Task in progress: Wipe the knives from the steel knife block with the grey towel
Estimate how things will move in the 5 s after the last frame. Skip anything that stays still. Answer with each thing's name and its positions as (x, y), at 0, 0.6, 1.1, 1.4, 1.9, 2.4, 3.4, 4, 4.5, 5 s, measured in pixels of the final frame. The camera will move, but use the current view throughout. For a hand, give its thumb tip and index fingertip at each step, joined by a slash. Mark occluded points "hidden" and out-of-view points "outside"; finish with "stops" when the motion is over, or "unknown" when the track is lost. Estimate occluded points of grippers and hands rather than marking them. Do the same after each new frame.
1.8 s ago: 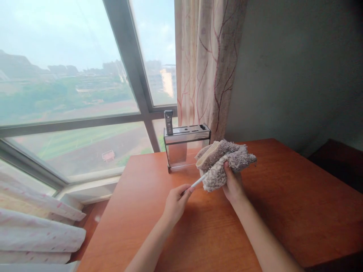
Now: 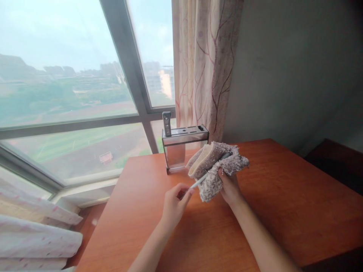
honing steel with black handle: (201, 180) (202, 178) (198, 189) (202, 180) (203, 178) (200, 182) (197, 191) (200, 179) (197, 194) (200, 181)
left hand: (193, 190)/(191, 195) (191, 190)/(193, 198) (196, 192)/(197, 200) (194, 191)/(194, 194) (192, 190)/(193, 202) (193, 192)/(192, 198) (195, 193)/(192, 207) (192, 190)/(193, 193) (196, 192)/(194, 206) (196, 194)/(193, 196)
right hand: (219, 169)/(219, 161) (220, 168)/(221, 161) (221, 169)/(217, 162) (219, 167)/(218, 164) (220, 167)/(220, 160) (228, 165)/(224, 157) (216, 175)/(212, 165) (214, 170)/(214, 166) (218, 173)/(215, 166) (216, 171)/(218, 166)

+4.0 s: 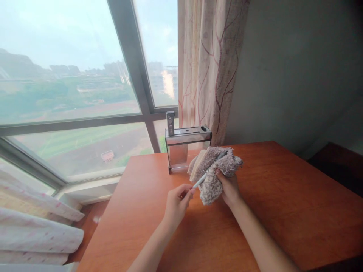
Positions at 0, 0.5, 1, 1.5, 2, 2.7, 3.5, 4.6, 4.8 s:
honing steel with black handle: (202, 179) (199, 194) (203, 182) (202, 188) (204, 180) (200, 184) (200, 192) (206, 193) (203, 190)
fluffy grey towel: (214, 172) (214, 172) (215, 172) (213, 173) (215, 173) (222, 166) (218, 168) stops
left hand: (194, 190)/(195, 193) (198, 192)/(196, 206) (198, 194)/(195, 196) (197, 192)/(198, 206) (196, 191)/(196, 197) (192, 193)/(191, 195) (198, 194)/(200, 205) (203, 199)/(208, 209) (201, 197)/(202, 204)
right hand: (216, 171)/(217, 167) (221, 174)/(217, 166) (218, 171)/(220, 167) (221, 175)/(215, 167) (219, 171)/(219, 165) (231, 163)/(228, 157) (229, 166)/(223, 160) (228, 166)/(218, 162) (226, 165)/(218, 161)

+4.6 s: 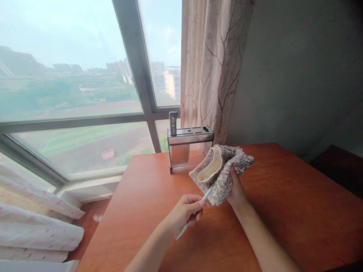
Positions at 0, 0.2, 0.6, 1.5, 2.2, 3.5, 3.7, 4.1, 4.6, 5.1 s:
honing steel with black handle: (208, 193) (205, 191) (204, 188) (206, 190) (205, 190) (206, 187) (205, 187) (206, 189) (204, 185) (207, 192)
left hand: (205, 200)/(210, 209) (203, 197)/(204, 204) (200, 195)/(201, 202) (203, 198)/(203, 204) (204, 200)/(201, 203) (201, 194)/(201, 205) (200, 192)/(202, 205) (200, 194)/(203, 209) (200, 193)/(200, 197) (202, 194)/(203, 208)

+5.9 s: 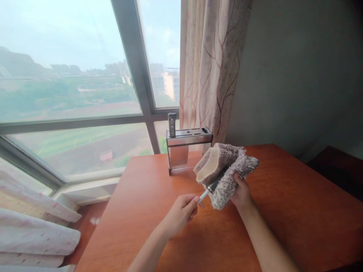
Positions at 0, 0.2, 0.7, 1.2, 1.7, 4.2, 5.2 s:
honing steel with black handle: (205, 194) (203, 192) (203, 190) (207, 195) (207, 195) (206, 195) (212, 186)
fluffy grey towel: (225, 172) (224, 172) (227, 171) (230, 171) (230, 170) (225, 172) (239, 168)
left hand: (199, 196)/(202, 209) (202, 200)/(200, 206) (199, 198)/(198, 203) (203, 200)/(201, 206) (203, 199)/(199, 206) (207, 202)/(202, 206) (200, 199)/(201, 200)
right hand: (233, 172)/(228, 166) (232, 168)/(231, 162) (234, 168)/(232, 162) (238, 169)/(233, 162) (236, 168)/(234, 160) (238, 166)/(223, 162) (250, 165)/(245, 159)

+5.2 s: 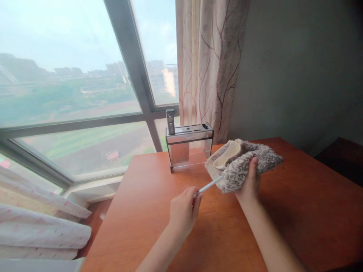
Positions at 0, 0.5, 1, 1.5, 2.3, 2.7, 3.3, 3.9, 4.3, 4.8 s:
honing steel with black handle: (212, 184) (219, 188) (213, 174) (210, 165) (217, 160) (218, 159) (212, 155) (225, 162) (226, 159) (215, 154)
fluffy grey towel: (240, 164) (236, 163) (220, 171) (202, 179) (208, 178) (211, 176) (205, 181) (218, 177) (216, 178) (207, 182)
left hand: (200, 197)/(202, 197) (210, 201)/(211, 216) (203, 196)/(204, 213) (206, 194)/(207, 200) (203, 207)/(204, 213) (202, 211)/(205, 213) (202, 205)/(200, 210) (214, 215)/(220, 220) (214, 209)/(215, 209) (207, 202)/(208, 206)
right hand: (251, 161)/(246, 154) (251, 159)/(231, 155) unknown

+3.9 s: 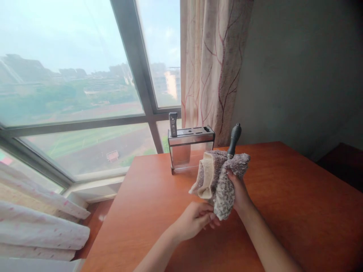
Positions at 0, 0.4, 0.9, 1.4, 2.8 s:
honing steel with black handle: (227, 165) (228, 161) (217, 156) (196, 169) (200, 182)
fluffy grey towel: (220, 180) (218, 180) (209, 184) (202, 204) (206, 195)
left hand: (216, 217)/(221, 223) (216, 211)/(217, 211) (209, 203)/(210, 208) (183, 150)/(187, 143) (204, 159)/(200, 152)
right hand: (226, 171)/(224, 168) (222, 174)/(221, 171) (210, 180)/(211, 177) (204, 200)/(201, 188) (209, 190)/(204, 179)

